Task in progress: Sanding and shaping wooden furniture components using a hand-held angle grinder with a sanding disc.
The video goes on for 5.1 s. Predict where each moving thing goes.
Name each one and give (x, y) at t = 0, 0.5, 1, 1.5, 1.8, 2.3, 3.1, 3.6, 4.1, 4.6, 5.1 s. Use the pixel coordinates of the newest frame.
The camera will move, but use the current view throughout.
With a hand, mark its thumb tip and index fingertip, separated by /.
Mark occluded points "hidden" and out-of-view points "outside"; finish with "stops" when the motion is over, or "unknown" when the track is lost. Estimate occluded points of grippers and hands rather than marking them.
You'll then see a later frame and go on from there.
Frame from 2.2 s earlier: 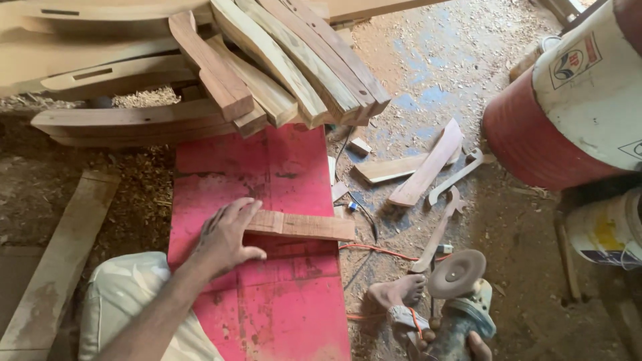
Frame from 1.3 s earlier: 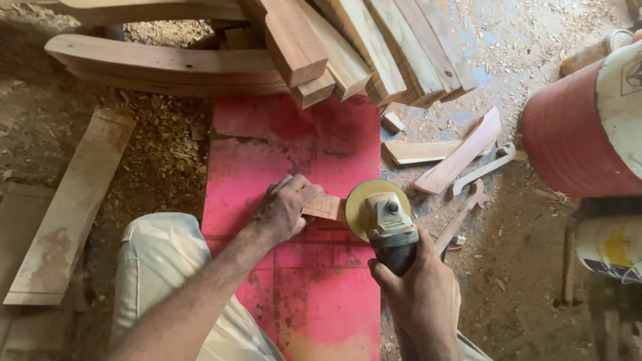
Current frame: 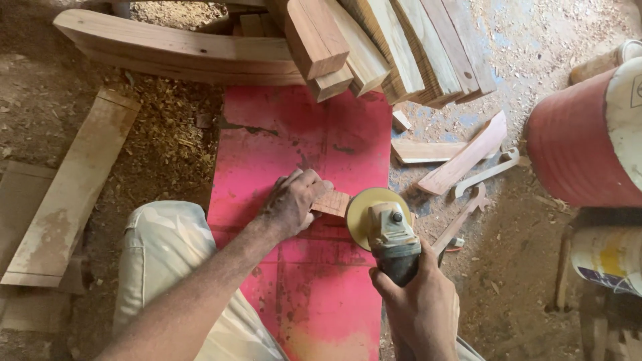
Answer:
angle grinder with sanding disc: (394, 247) (405, 227) (396, 236) (400, 243) (401, 247) (397, 254) (397, 262) (401, 250) (404, 250) (462, 277) (436, 290)
curved reddish wooden piece: (336, 204) (343, 205) (336, 204) (339, 204) (340, 204) (340, 204) (346, 205) (343, 206) (342, 205) (351, 208) (355, 210)
left hand: (308, 213)/(329, 187) (304, 209)/(327, 187) (303, 210)/(327, 187) (307, 213)/(327, 187) (308, 213)/(327, 186) (306, 212)/(327, 186) (306, 213)/(326, 186) (305, 213)/(325, 187) (305, 212)/(324, 186) (307, 213)/(327, 187) (323, 222)/(330, 197)
right hand: (373, 270)/(419, 237) (384, 248)/(425, 223) (376, 261)/(418, 229) (381, 265)/(421, 238) (379, 267)/(418, 244) (377, 273)/(416, 250) (376, 280)/(416, 256) (383, 269)/(422, 245) (387, 268)/(422, 248) (444, 289)/(464, 282) (433, 303)/(430, 293)

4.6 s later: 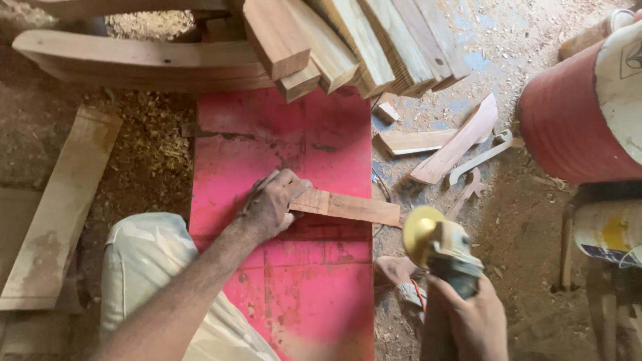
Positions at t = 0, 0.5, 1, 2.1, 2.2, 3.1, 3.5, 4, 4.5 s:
angle grinder with sanding disc: (450, 265) (428, 280) (402, 272) (430, 266) (429, 262) (427, 254) (427, 254) (438, 248) (420, 250)
left hand: (290, 213)/(306, 185) (305, 221)/(310, 195) (305, 229)/(317, 191) stops
right hand: (432, 279)/(454, 270) (425, 293)/(423, 284) (395, 296)/(414, 264) (430, 272)/(421, 263) (427, 274)/(425, 256) (421, 269)/(430, 248) (424, 265)/(428, 254) (436, 252)/(429, 254) (414, 265)/(433, 255)

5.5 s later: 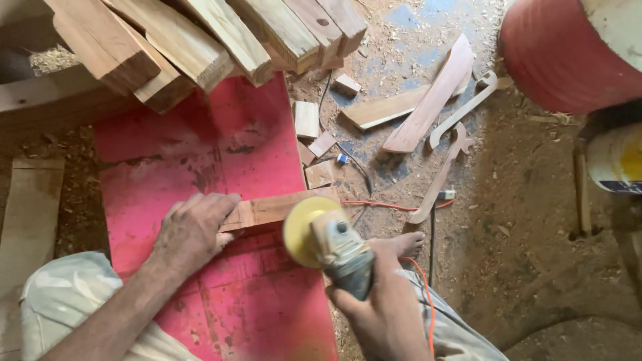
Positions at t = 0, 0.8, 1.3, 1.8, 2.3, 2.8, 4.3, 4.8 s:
angle grinder with sanding disc: (343, 259) (361, 259) (347, 266) (362, 266) (380, 260) (384, 253) (378, 264) (322, 261)
right hand: (334, 284)/(360, 247) (351, 280)/(366, 249) (340, 292)/(362, 252) (352, 286)/(370, 254) (370, 274)/(378, 259) (375, 263)/(379, 252) (366, 284)/(387, 262) (308, 291)/(339, 249)

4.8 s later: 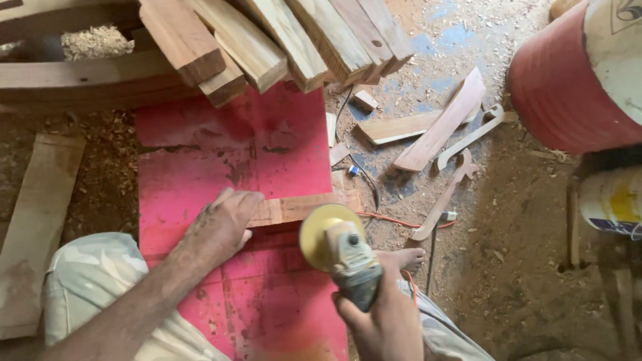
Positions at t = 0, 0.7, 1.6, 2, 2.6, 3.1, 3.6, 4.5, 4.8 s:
angle grinder with sanding disc: (353, 268) (371, 258) (344, 255) (403, 260) (384, 264) (365, 257) (360, 247) (346, 241) (328, 228)
curved reddish wooden piece: (295, 209) (294, 211) (283, 213) (294, 213) (294, 209) (291, 209) (288, 208) (280, 207) (274, 207)
left hand: (247, 233)/(258, 199) (246, 235)/(257, 200) (246, 235)/(256, 199) (245, 233)/(257, 199) (247, 232)/(258, 198) (245, 231)/(256, 197) (240, 228)/(250, 203) (244, 229)/(245, 192) (242, 227)/(245, 193)
right hand: (339, 295)/(369, 258) (358, 282)/(389, 254) (333, 279)/(367, 247) (391, 268)/(398, 260) (372, 285)/(396, 264) (344, 278)/(381, 250) (339, 275)/(369, 242) (327, 264)/(371, 229) (312, 252)/(355, 219)

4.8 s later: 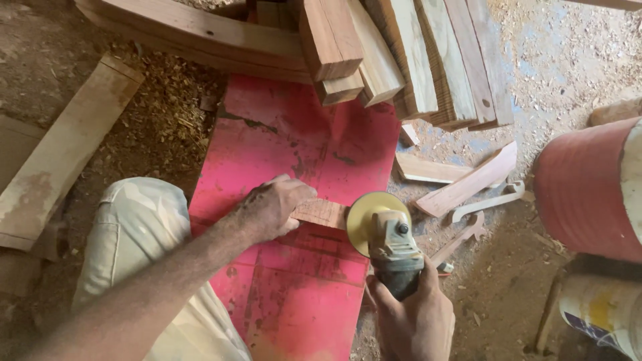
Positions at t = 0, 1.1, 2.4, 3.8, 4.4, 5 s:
angle grinder with sanding disc: (393, 256) (381, 261) (383, 263) (408, 277) (430, 294) (420, 290)
right hand: (375, 274)/(418, 255) (359, 277)/(405, 255) (362, 279)/(404, 261) (361, 289)/(403, 269) (405, 311)/(441, 302) (400, 303)/(437, 291)

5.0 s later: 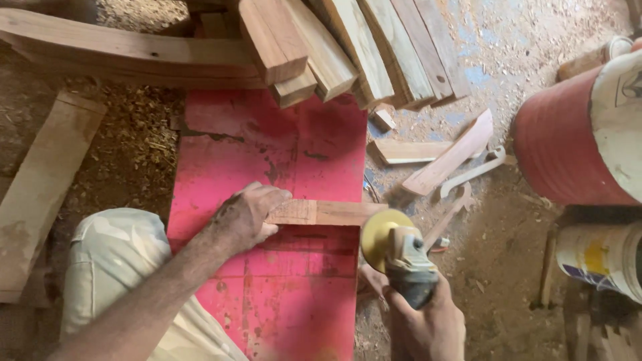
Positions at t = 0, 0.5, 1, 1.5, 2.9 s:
angle grinder with sanding disc: (407, 270) (412, 266) (411, 263) (475, 305) (401, 304)
curved reddish wooden piece: (321, 213) (321, 215) (322, 214) (340, 198) (351, 202)
left hand: (275, 229)/(285, 193) (274, 229)/(285, 194) (277, 229)/(290, 194) (314, 231)/(329, 173) (355, 171)/(359, 158)
right hand: (388, 286)/(424, 268) (391, 279)/(423, 260) (402, 285)/(430, 268) (485, 317)/(455, 308) (419, 305)/(389, 302)

